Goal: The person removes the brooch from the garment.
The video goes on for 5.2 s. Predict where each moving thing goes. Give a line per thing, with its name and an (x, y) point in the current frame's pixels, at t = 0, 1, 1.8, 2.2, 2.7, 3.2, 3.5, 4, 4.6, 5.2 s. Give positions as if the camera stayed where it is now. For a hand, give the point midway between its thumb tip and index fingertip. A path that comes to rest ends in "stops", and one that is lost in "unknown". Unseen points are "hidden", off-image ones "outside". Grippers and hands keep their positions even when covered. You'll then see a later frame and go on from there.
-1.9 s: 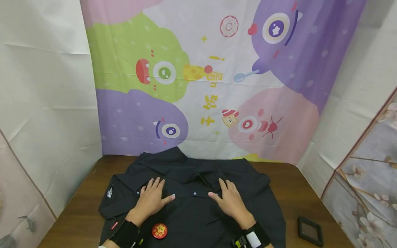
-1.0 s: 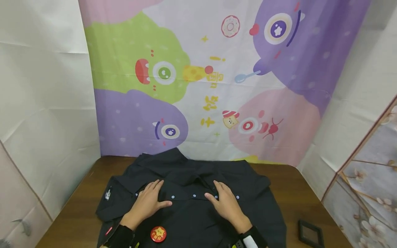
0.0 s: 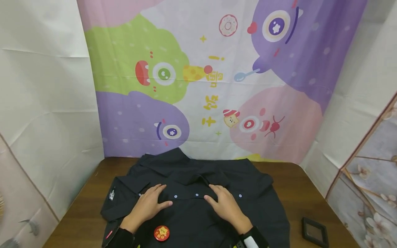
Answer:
left hand: (169, 191) (170, 196) (169, 197) (168, 200) (167, 202) (167, 203) (166, 205) (166, 208) (164, 211) (163, 214)
right hand: (205, 187) (199, 188) (193, 194) (191, 195) (189, 197) (189, 198) (187, 200) (185, 202) (181, 205) (179, 206)

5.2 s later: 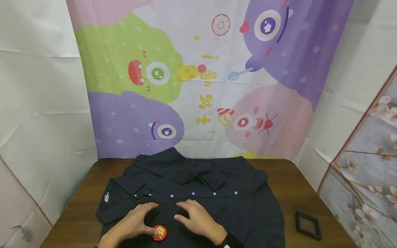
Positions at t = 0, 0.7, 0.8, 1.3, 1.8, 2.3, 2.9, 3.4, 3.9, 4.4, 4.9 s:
left hand: (159, 214) (158, 218) (158, 218) (157, 218) (158, 220) (157, 224) (156, 227) stops
right hand: (175, 206) (171, 210) (170, 210) (168, 212) (168, 215) (165, 219) (163, 223) (161, 227) (160, 229) stops

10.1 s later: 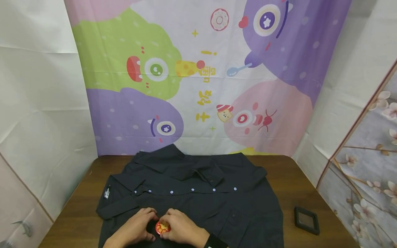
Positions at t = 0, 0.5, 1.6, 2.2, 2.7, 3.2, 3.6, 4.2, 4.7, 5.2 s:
round red brooch with yellow star: (163, 227) hidden (166, 223) (167, 222) (167, 221) (168, 220) (169, 219) (170, 217) stops
left hand: (157, 226) (157, 225) (157, 225) (158, 224) (158, 224) (158, 221) (159, 220) (160, 215) (161, 212) (163, 211)

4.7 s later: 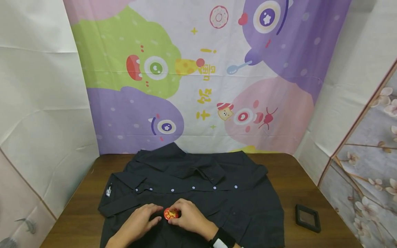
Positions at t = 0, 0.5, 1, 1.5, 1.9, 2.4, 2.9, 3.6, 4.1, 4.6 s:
round red brooch with yellow star: (172, 214) (172, 213) (172, 212) (171, 213) (171, 212) (170, 211) (170, 209) (169, 206) stops
left hand: (162, 210) (163, 209) (165, 206) (167, 208) (166, 206) (166, 206) (166, 205) (166, 202) stops
right hand: (168, 212) (169, 211) (170, 209) (169, 212) (169, 210) (168, 209) (168, 208) (168, 205) stops

